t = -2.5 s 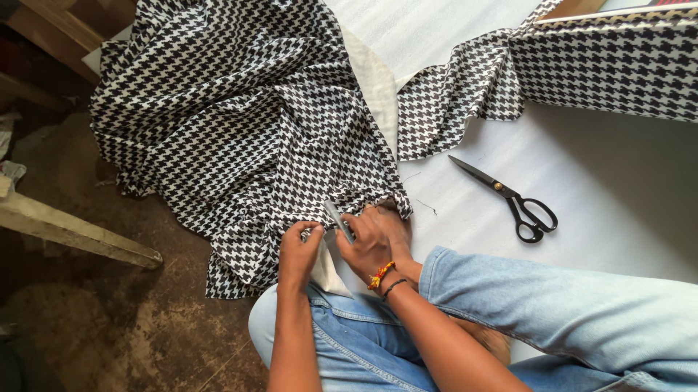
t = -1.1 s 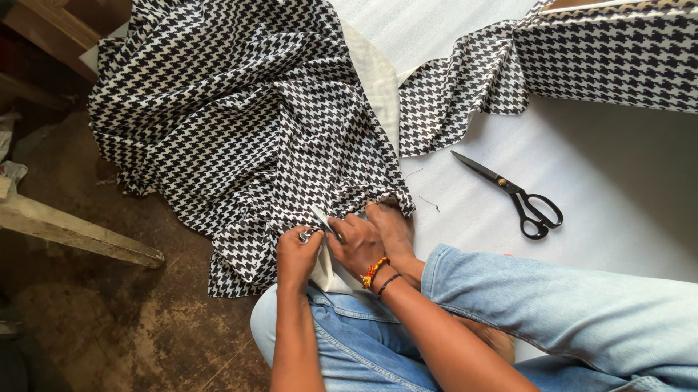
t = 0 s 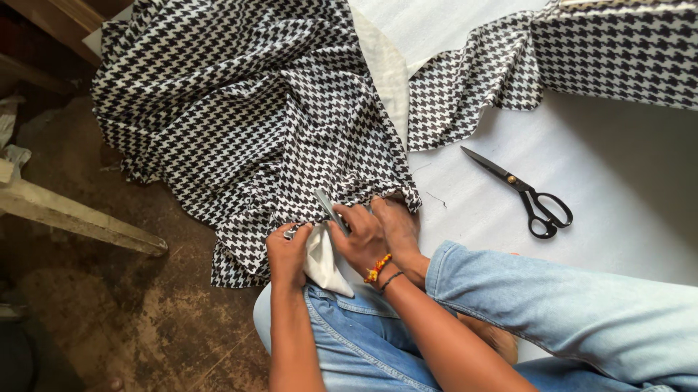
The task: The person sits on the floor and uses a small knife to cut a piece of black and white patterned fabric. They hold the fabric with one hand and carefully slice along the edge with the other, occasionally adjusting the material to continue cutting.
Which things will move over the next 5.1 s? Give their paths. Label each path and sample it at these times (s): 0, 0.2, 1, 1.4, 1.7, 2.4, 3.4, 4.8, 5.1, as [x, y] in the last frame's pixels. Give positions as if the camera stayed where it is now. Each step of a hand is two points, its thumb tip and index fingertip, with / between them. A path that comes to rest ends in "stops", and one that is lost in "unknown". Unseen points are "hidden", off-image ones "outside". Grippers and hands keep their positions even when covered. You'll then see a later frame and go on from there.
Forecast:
small silver knife: [333, 212] [330, 218] [326, 213] [323, 217] [315, 214] [314, 215] [307, 212] stops
left hand: [309, 227]/[310, 225] [310, 225]/[309, 224] [296, 225]/[298, 226] [298, 225]/[300, 226] [287, 227]/[289, 229] [286, 229]/[288, 229] [274, 234]/[276, 230] [270, 235]/[272, 229] [262, 240]/[268, 235]
right hand: [332, 225]/[335, 210] [332, 229]/[334, 214] [323, 227]/[327, 213] [321, 229]/[325, 216] [316, 226]/[317, 213] [314, 228]/[316, 214] [307, 226]/[309, 211] stops

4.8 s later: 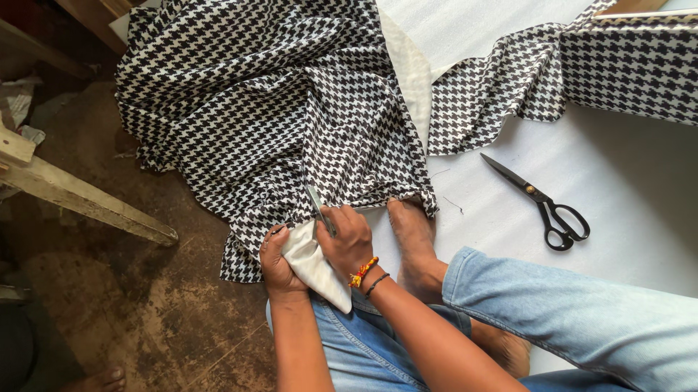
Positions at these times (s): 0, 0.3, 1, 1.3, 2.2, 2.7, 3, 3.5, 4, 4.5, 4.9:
black and white houndstooth fabric: [277, 118] [275, 118] [275, 116] [275, 118] [278, 120] [281, 118] [278, 117] [296, 114] [294, 115] [294, 123] [292, 123]
small silver knife: [321, 210] [317, 209] [316, 210] [311, 209] [309, 212] [383, 170] [425, 165] [511, 129] [508, 137] [473, 100] [427, 197]
left hand: [282, 232]/[285, 226] [274, 236]/[280, 231] [268, 237]/[272, 230] [258, 241]/[272, 230] [256, 245]/[263, 234] [250, 236]/[260, 226] [251, 224]/[248, 219] [365, 239]/[359, 231] [388, 237]/[387, 222] [383, 224]/[387, 223] [400, 222]/[389, 217]
right hand: [320, 225]/[323, 209] [316, 223]/[319, 209] [314, 225]/[317, 210] [312, 223]/[315, 209] [309, 228]/[311, 214] [378, 181]/[380, 171] [408, 182]/[434, 182] [516, 147]/[520, 141] [513, 153]/[518, 147] [445, 104]/[453, 107] [409, 206]/[412, 203]

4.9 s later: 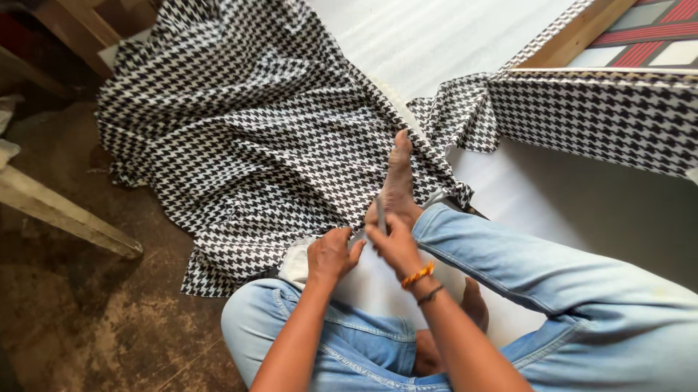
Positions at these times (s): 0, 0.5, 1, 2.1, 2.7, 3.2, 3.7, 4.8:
small silver knife: [381, 217] [360, 238] [357, 237] [346, 232] [347, 235] [343, 232] stops
left hand: [358, 240]/[348, 236] [346, 239]/[341, 238] [348, 240]/[343, 241] [338, 242]/[336, 243] [333, 241]/[332, 242] [333, 243]/[331, 244] [328, 241]/[327, 243] [327, 245]/[325, 246]
right hand: [364, 224]/[368, 223] [357, 247]/[362, 242] [356, 246]/[361, 240] [350, 241]/[352, 234] [347, 244]/[351, 237] [345, 243]/[349, 236] stops

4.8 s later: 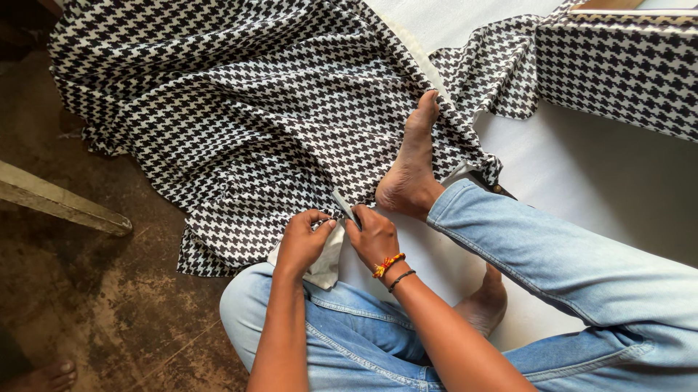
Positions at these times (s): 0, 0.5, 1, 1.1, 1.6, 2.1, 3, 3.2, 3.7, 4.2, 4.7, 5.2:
black and white houndstooth fabric: [263, 115] [264, 114] [264, 114] [264, 112] [267, 107] [268, 97] [266, 100] [265, 101] stops
small silver knife: [347, 209] [350, 209] [345, 209] [345, 209] [338, 207] [350, 205] [340, 215] [340, 215] [338, 211] stops
left hand: [332, 221]/[330, 221] [328, 218]/[327, 221] [329, 222]/[328, 223] [327, 221]/[326, 221] [317, 220]/[319, 221] [325, 210]/[331, 201] [334, 214]/[326, 214] [335, 215]/[327, 216] [325, 215]/[322, 218] [324, 219]/[321, 219] [319, 220]/[320, 223] [317, 218]/[317, 218]

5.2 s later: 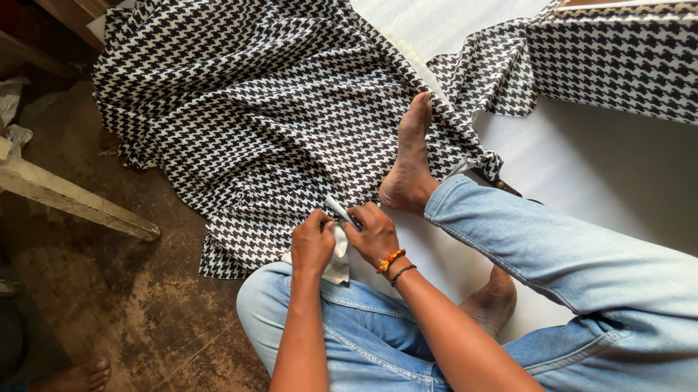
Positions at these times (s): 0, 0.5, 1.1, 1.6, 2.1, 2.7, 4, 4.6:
left hand: [327, 222]/[328, 221] [326, 224]/[328, 225] [322, 222]/[320, 223] [320, 217]/[324, 212] [331, 222]/[327, 221] [333, 222]/[329, 222] [313, 217]/[308, 219] [315, 216]/[312, 219]
right hand: [348, 222]/[351, 215] [347, 226]/[349, 218] [340, 227]/[345, 219] [345, 220]/[350, 210] [346, 229]/[349, 219] [344, 228]/[346, 219] [335, 224]/[341, 215] [333, 226]/[338, 216]

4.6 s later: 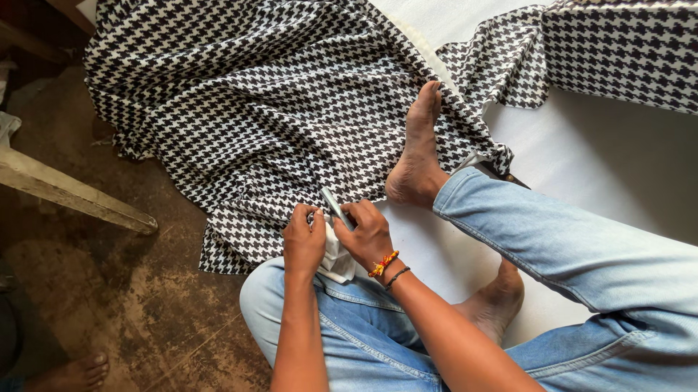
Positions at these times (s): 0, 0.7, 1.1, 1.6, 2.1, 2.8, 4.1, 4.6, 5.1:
small silver knife: [337, 208] [335, 204] [332, 208] [330, 202] [332, 213] [325, 211] [323, 218] [323, 210] [317, 214]
left hand: [318, 211]/[315, 213] [310, 212]/[307, 212] [311, 213]/[308, 214] [299, 214]/[297, 211] [319, 220]/[313, 220] [311, 221]/[309, 220] [313, 223]/[309, 226] [303, 221]/[303, 226] [303, 220]/[305, 224]
right hand: [337, 221]/[342, 211] [336, 217]/[342, 207] [334, 220]/[339, 211] [332, 214]/[338, 207] [336, 223]/[339, 212] [328, 221]/[332, 213] [324, 229]/[329, 219] [325, 223]/[330, 212] [320, 227]/[325, 217]

